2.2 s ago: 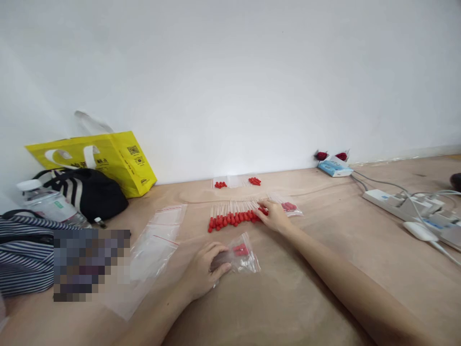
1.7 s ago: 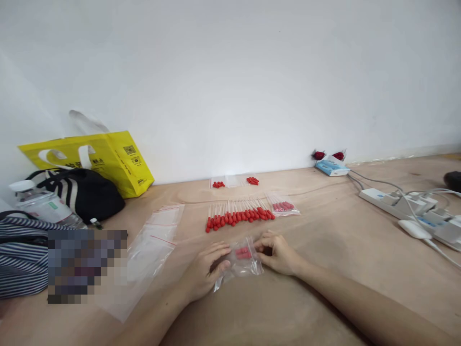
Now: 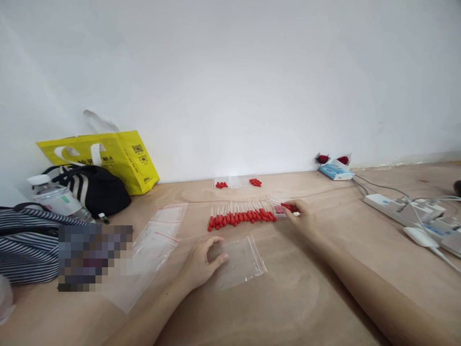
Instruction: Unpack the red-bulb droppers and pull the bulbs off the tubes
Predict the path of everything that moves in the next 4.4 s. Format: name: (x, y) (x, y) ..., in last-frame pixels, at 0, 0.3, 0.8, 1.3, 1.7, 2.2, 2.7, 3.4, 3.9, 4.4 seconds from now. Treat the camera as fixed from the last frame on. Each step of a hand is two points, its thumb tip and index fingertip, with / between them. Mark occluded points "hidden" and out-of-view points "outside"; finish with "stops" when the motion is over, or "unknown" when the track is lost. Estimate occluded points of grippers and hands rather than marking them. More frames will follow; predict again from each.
clear zip bag: (238, 263) (230, 265) (162, 244) (171, 248) (156, 252) stops
clear zip bag: (283, 207) (283, 207) (284, 206) (285, 203) (297, 191) (239, 262) (230, 258) stops
bunch of red-bulb droppers: (286, 207) (273, 211) (273, 215) (273, 215) (273, 215) hidden hidden hidden hidden hidden
bunch of red-bulb droppers: hidden hidden hidden (285, 204) (296, 194) (241, 273) (237, 264) stops
bunch of red-bulb droppers: hidden hidden hidden (279, 207) (288, 197) (244, 259) (235, 252) hidden hidden hidden
left hand: (224, 256)/(224, 243) (219, 257)/(216, 257) (150, 245)/(142, 237) (181, 251)/(182, 239) (170, 249)/(169, 241) (212, 261)/(216, 248) (244, 279)/(243, 250) (239, 245)/(249, 244) (236, 244)/(242, 250) (238, 246)/(245, 252)
right hand: (284, 208)/(284, 207) (273, 213)/(269, 210) (286, 202)/(286, 205) (288, 204)/(293, 211) (300, 197)/(300, 201) (253, 254)/(257, 252) (249, 256)/(252, 239) (241, 254)/(252, 227) (251, 253)/(243, 252) (249, 255)/(249, 263)

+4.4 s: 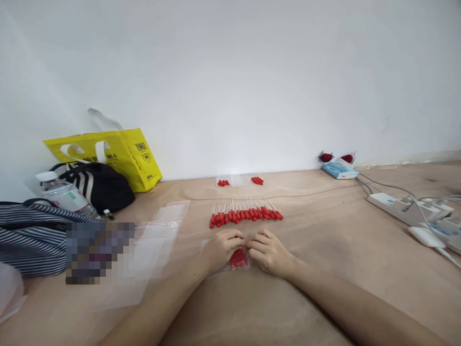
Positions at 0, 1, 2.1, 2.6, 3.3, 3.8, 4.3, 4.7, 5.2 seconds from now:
bunch of red-bulb droppers: (238, 260) (238, 258) (247, 249) (249, 248) (268, 239) (289, 205) (285, 208) (284, 209) (282, 212)
left hand: (240, 243)/(246, 249) (239, 240)/(240, 250) (234, 263)/(239, 239) (232, 263)/(238, 240) (228, 264)/(233, 244) stops
right hand: (250, 252)/(250, 259) (251, 246)/(253, 255) (249, 261)/(249, 248) (252, 256)/(254, 247) (267, 248)/(265, 242) (285, 205)/(286, 205) (282, 204)/(281, 211) (281, 205)/(281, 208) (242, 251)/(243, 244)

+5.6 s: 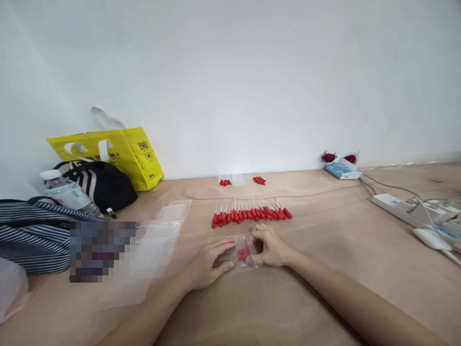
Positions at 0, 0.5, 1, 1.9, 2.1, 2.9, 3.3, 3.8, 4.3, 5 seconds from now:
clear zip bag: (239, 253) (238, 254) (234, 251) (225, 255) (218, 250) (179, 233) stops
bunch of red-bulb droppers: (243, 253) (257, 250) (280, 224) (286, 209) (289, 209) (286, 211) (288, 212) (288, 212) (288, 212) hidden
red rubber bulb: hidden hidden hidden hidden hidden hidden (214, 222) (214, 222) (216, 220) (238, 240)
clear dropper tube: hidden hidden hidden hidden hidden hidden (215, 208) (215, 208) (229, 220) (251, 239)
left hand: (232, 265)/(238, 245) (232, 265)/(237, 247) (226, 264)/(230, 245) (215, 247)/(214, 238) (209, 238)/(207, 240) (212, 242)/(214, 230) unknown
right hand: (246, 262)/(251, 249) (257, 259)/(257, 251) (281, 229)/(281, 225) (282, 207)/(284, 203) (288, 206)/(287, 204) (285, 208)/(285, 202) (271, 267)/(259, 246) (286, 220)/(270, 222) (280, 221)/(270, 227) (249, 242)/(244, 236)

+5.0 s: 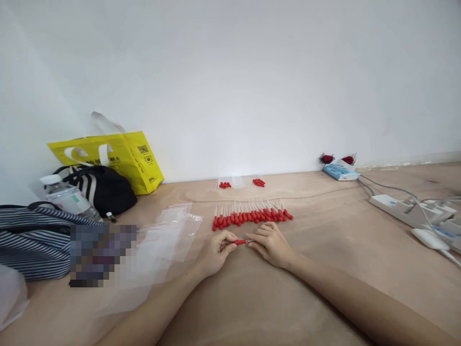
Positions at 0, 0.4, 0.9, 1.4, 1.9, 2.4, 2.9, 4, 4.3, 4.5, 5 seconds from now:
red rubber bulb: (238, 242) (238, 246) (239, 248) (242, 251) (238, 250) (229, 242) (223, 238) (227, 235) stops
clear dropper tube: (251, 241) (250, 245) (249, 248) (250, 248) (249, 243) (256, 229) (256, 229) (261, 234) stops
red rubber bulb: hidden hidden hidden hidden hidden hidden hidden (220, 242) (235, 259) (235, 262) (241, 260)
left hand: (236, 245)/(238, 244) (242, 248)/(246, 244) (239, 248)/(241, 255) (240, 251)/(249, 249) (236, 250)/(246, 241) (232, 249)/(231, 236) (225, 243)/(225, 240) (221, 246)/(222, 246) (231, 261)/(233, 263) (235, 266)/(240, 255) (240, 264)/(248, 257)
right hand: (250, 244)/(245, 239) (248, 247)/(245, 244) (250, 249)/(247, 249) (251, 253)/(248, 253) (257, 250)/(248, 253) (266, 238)/(253, 228) (256, 241)/(251, 242) (270, 248)/(264, 233) (260, 267)/(253, 251) (254, 268)/(247, 255) (249, 264)/(242, 260)

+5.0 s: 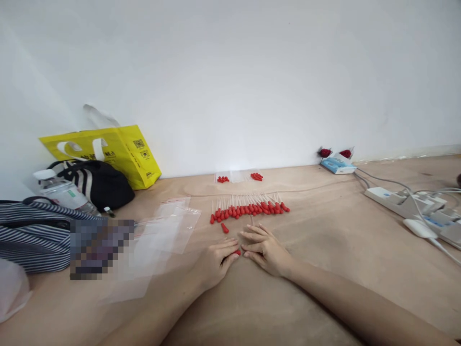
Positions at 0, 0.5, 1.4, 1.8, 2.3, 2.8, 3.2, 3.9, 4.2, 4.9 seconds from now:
red rubber bulb: (237, 252) (237, 251) (235, 253) (234, 253) (212, 235) (216, 227) stops
clear dropper tube: (246, 252) (245, 251) (244, 252) (244, 251) (260, 220) (257, 222) (254, 224) (246, 230) stops
red rubber bulb: hidden hidden hidden hidden (212, 220) (212, 220) (211, 220) (221, 232) (231, 244) (238, 250)
clear dropper tube: hidden hidden hidden hidden (212, 207) (212, 207) (215, 207) (234, 224) (247, 241) (249, 249)
left hand: (236, 255)/(244, 248) (235, 255)/(243, 246) (232, 256)/(242, 252) (232, 255)/(240, 252) (214, 237)/(217, 232) (220, 229)/(210, 227) (213, 213)/(209, 220) (220, 232)/(222, 236) (232, 245)/(232, 250) (238, 254)/(244, 249)
right hand: (245, 255)/(238, 251) (245, 257)/(237, 252) (246, 256)/(242, 260) (246, 257)/(237, 255) (264, 228)/(257, 224) (263, 227)/(254, 224) (256, 228)/(251, 228) (262, 233)/(258, 219) (257, 253)/(252, 231) (254, 254)/(249, 249)

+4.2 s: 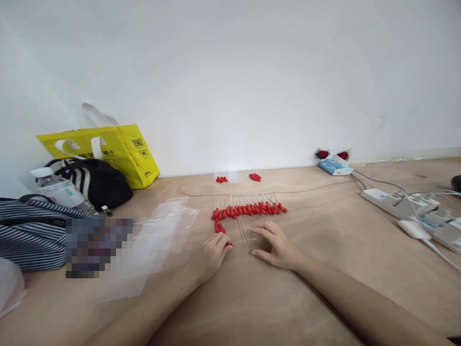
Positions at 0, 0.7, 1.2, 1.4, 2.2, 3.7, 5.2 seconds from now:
red rubber bulb: (229, 244) (235, 250) (236, 252) (236, 252) (237, 255) (213, 227) (213, 227)
clear dropper tube: (245, 241) (247, 249) (247, 252) (245, 250) (245, 255) (245, 230) (245, 228)
red rubber bulb: hidden hidden hidden hidden (213, 216) (217, 215) (241, 250)
clear dropper tube: hidden hidden hidden hidden (215, 204) (218, 202) (248, 250)
left hand: (229, 245)/(230, 250) (236, 253)/(241, 249) (237, 257)/(243, 247) (237, 257)/(243, 250) (233, 257)/(241, 257) (221, 211)/(213, 218) (241, 253)/(247, 245)
right hand: (255, 253)/(250, 231) (251, 254)/(247, 249) (247, 256)/(243, 252) (247, 258)/(239, 251) (250, 258)/(241, 255) (251, 233)/(246, 224) (250, 252)/(242, 251)

